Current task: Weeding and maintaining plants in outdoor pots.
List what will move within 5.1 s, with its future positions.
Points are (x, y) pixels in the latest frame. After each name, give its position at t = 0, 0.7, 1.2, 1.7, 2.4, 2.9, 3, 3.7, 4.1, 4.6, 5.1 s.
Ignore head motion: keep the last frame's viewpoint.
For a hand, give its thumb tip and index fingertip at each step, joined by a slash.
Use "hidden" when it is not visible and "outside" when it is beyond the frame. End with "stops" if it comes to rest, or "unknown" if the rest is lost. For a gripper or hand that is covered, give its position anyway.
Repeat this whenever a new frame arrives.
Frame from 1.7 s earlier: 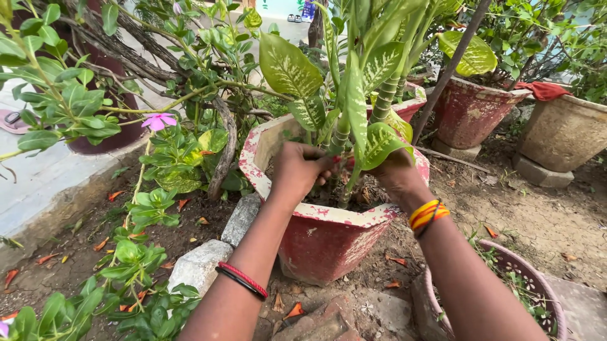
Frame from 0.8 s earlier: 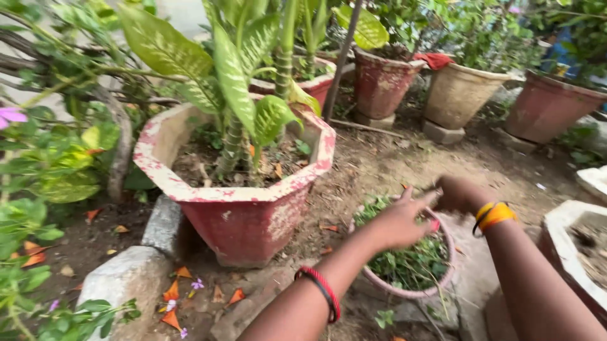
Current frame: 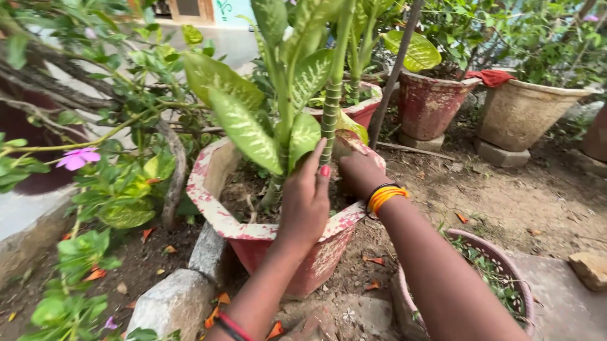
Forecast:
small bunch of green weeds: hidden hidden hidden hidden hidden (515, 150) (496, 191) hidden hidden hidden hidden
small leafy weed sprigs: (261, 163) (261, 163) hidden hidden hidden hidden hidden hidden hidden hidden (243, 138)
left hand: (326, 167)/(324, 134) (325, 172)/(333, 191) (236, 157)/(263, 167) (234, 160)/(259, 163) (239, 160)/(261, 166) (245, 160)/(265, 165) (245, 159)/(265, 163) (245, 152)/(247, 145) (256, 160)/(259, 156) (259, 151)/(263, 148) (228, 141)/(234, 137)
right hand: (344, 177)/(345, 174) (341, 164)/(347, 157) (327, 164)/(330, 152) (323, 160)/(320, 148) (326, 159)/(325, 152) (492, 159)/(488, 157) (496, 192)/(492, 189) (299, 160)/(296, 147) (291, 160)/(292, 143) (271, 163)/(279, 156) (291, 162)/(291, 154)

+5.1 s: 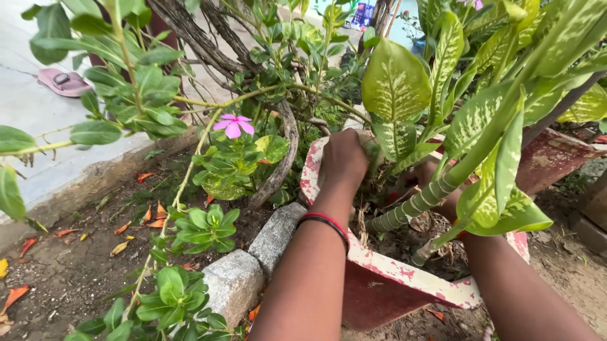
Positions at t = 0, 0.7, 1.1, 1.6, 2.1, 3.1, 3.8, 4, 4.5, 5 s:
small leafy weed sprigs: (371, 149) (362, 155) (358, 159) (355, 147) (361, 155) hidden hidden hidden hidden hidden
left hand: (357, 147)/(360, 144) (364, 152)/(361, 154) (347, 150)/(350, 147) (352, 144)/(358, 140) (352, 160)/(354, 158) outside (486, 217)/(489, 225) (379, 178)/(378, 180) (367, 203)/(366, 193) (363, 176)/(365, 176)
right hand: (403, 187)/(403, 179) (412, 179)/(409, 176) (420, 189)/(425, 185) (413, 196)/(428, 189) (431, 185)/(434, 178) outside (485, 238)/(479, 226) (424, 192)/(423, 185) (394, 169)/(395, 157) (393, 173)/(393, 159)

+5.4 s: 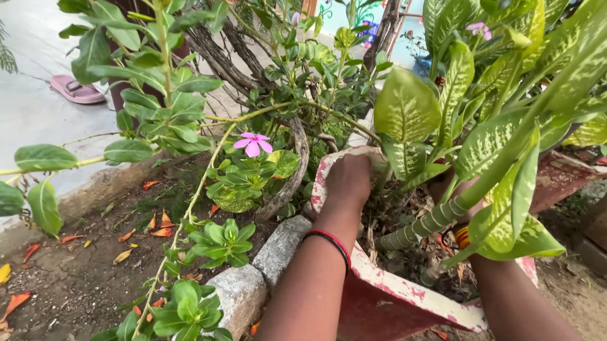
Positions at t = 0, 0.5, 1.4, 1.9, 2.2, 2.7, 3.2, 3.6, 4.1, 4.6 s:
left hand: (359, 166)/(365, 169) (362, 178)/(366, 174) (392, 193)/(388, 179) (384, 189)/(383, 178) (372, 187)/(376, 180) (374, 190)/(387, 173) (393, 204)/(383, 183) (369, 188)/(373, 177) (379, 178)/(382, 171) (376, 183)/(379, 177)
right hand: (403, 189)/(398, 178) (430, 196)/(409, 192) (401, 203)/(393, 185) (416, 210)/(399, 184) (414, 219)/(396, 188) (434, 250)/(420, 224) (449, 271)/(438, 247) (456, 280)/(447, 257) (429, 241)/(423, 221) (408, 207)/(405, 194)

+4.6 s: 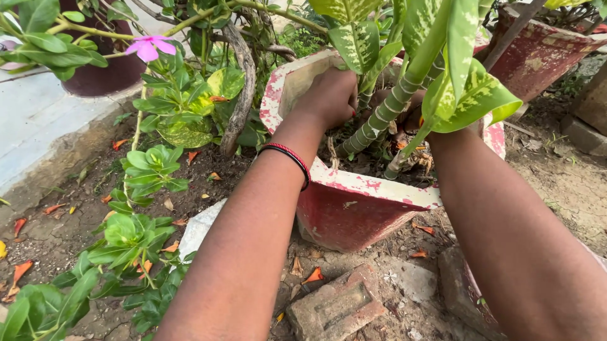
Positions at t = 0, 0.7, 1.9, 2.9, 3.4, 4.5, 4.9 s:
left hand: (348, 110)/(350, 103) (349, 130)/(350, 112) (340, 102)/(346, 86) (338, 104)/(350, 92) (342, 100)/(345, 96) outside (371, 80)/(365, 96)
right hand: (388, 131)/(384, 116) (379, 110)/(375, 107) (384, 98)/(382, 87) (379, 96)/(378, 99) (386, 77)/(383, 83) outside (504, 153)/(501, 143)

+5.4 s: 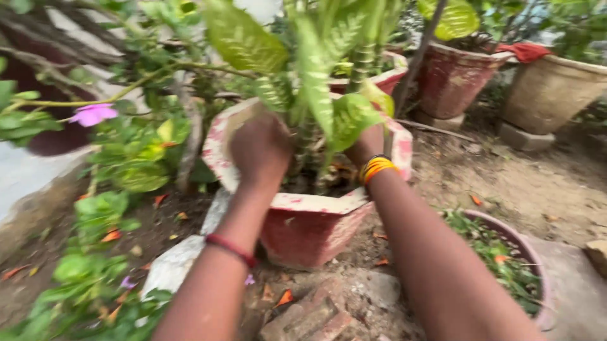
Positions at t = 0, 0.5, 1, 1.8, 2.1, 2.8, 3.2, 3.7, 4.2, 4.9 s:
left hand: (281, 129)/(282, 131) (334, 164)/(340, 150) (332, 166)/(333, 154) (334, 170)/(336, 157) (333, 170)/(336, 156) (338, 166)/(341, 156) (345, 171)/(346, 167) (344, 169)/(344, 165) (341, 168)/(340, 168) (345, 163)/(341, 165)
right hand: (344, 126)/(345, 116) (348, 123)/(354, 118) (309, 115)/(305, 106) (305, 122)/(301, 121) (306, 112)/(305, 110) (505, 193)/(510, 185) (372, 134)/(368, 128) (356, 137)/(353, 126) (361, 129)/(370, 126) (482, 188)/(497, 180)

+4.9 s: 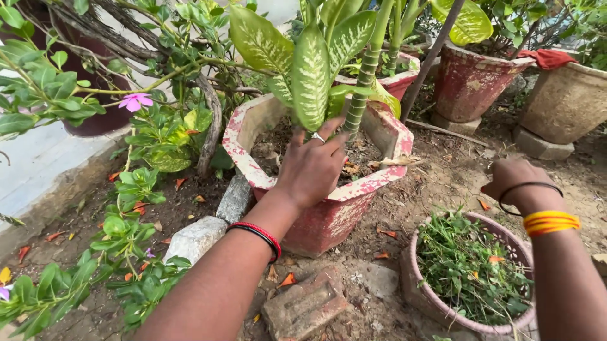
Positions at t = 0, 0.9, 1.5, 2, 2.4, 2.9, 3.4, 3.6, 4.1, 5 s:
left hand: (339, 157)/(337, 159) (202, 91)/(166, 100) (284, 110)/(243, 91) (294, 156)/(289, 157) (289, 161)/(292, 159) (295, 157)/(295, 158) (289, 151)/(297, 157) (286, 155)/(295, 158) (292, 165)/(283, 152) (292, 164)/(287, 157)
right hand: (479, 188)/(495, 181) (338, 172)/(351, 179) (352, 152)/(353, 153) (362, 156)/(364, 143) (328, 162)/(329, 158) (321, 157)/(323, 147) (328, 162)/(330, 156) (374, 147)/(368, 144) (410, 163)/(403, 153) (329, 145)/(333, 139)

